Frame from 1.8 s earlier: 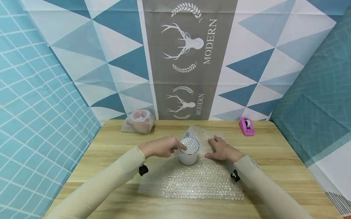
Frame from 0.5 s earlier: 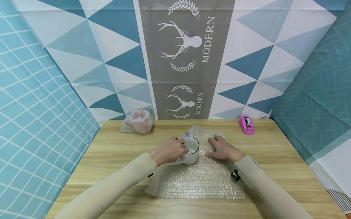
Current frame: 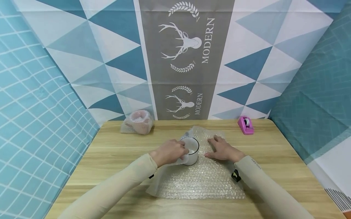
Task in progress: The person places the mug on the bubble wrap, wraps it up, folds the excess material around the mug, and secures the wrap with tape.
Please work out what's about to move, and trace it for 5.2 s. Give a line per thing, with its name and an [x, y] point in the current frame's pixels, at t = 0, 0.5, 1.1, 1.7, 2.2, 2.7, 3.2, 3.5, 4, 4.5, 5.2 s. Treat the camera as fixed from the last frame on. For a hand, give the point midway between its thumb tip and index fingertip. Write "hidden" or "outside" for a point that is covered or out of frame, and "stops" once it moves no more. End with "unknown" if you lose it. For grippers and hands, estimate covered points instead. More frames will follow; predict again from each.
clear bubble wrap sheet: [197, 172] [198, 171] [198, 170] [198, 170] [198, 170] [197, 169] [194, 168] [191, 167] [184, 164] stops
right hand: [204, 148] [206, 148] [219, 175] [232, 203] [231, 197] [226, 179] [224, 164] [215, 152] [198, 143] [196, 149] [191, 153]

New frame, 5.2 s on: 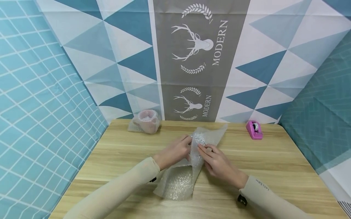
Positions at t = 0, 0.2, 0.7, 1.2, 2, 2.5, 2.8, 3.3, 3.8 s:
clear bubble wrap sheet: [191, 164] [191, 164] [189, 164] [188, 163] [187, 162] [188, 162] [188, 162] [192, 158] [194, 155]
left hand: [188, 156] [188, 155] [185, 153] [178, 153] [162, 169] [161, 187] [163, 190] [179, 172] [186, 164]

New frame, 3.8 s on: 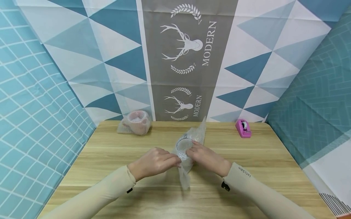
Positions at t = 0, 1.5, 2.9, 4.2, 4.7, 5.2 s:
clear bubble wrap sheet: [185, 156] [190, 152] [189, 150] [190, 150] stops
left hand: [177, 165] [186, 141] [180, 156] [181, 160] stops
right hand: [188, 158] [184, 153] [186, 156] [185, 160] [197, 139] [197, 124]

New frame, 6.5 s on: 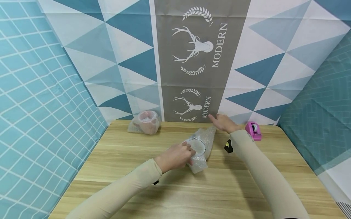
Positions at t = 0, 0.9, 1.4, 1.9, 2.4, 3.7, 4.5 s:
left hand: [189, 161] [189, 161] [189, 161] [189, 161] [191, 160] [193, 158] [197, 157]
right hand: [210, 118] [218, 125] [212, 125] [201, 131] [193, 144] [200, 134] [199, 157]

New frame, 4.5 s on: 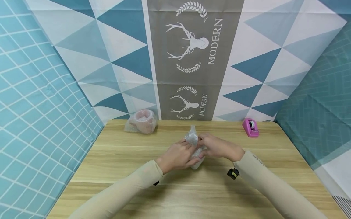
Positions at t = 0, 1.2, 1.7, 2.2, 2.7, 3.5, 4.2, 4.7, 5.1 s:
left hand: [194, 156] [188, 158] [188, 159] [189, 159] [190, 157] [186, 153] stops
right hand: [196, 156] [199, 149] [202, 150] [240, 139] [255, 136] [257, 132] [246, 128] [254, 134] [253, 133]

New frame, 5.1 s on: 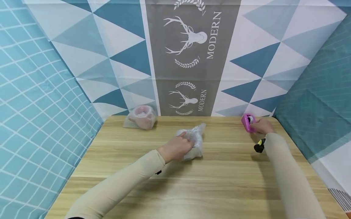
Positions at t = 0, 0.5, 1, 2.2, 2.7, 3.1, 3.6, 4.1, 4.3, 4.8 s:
strip of clear tape: hidden hidden hidden hidden [255, 125] [254, 129] [257, 132] [247, 130] [226, 134] [193, 159]

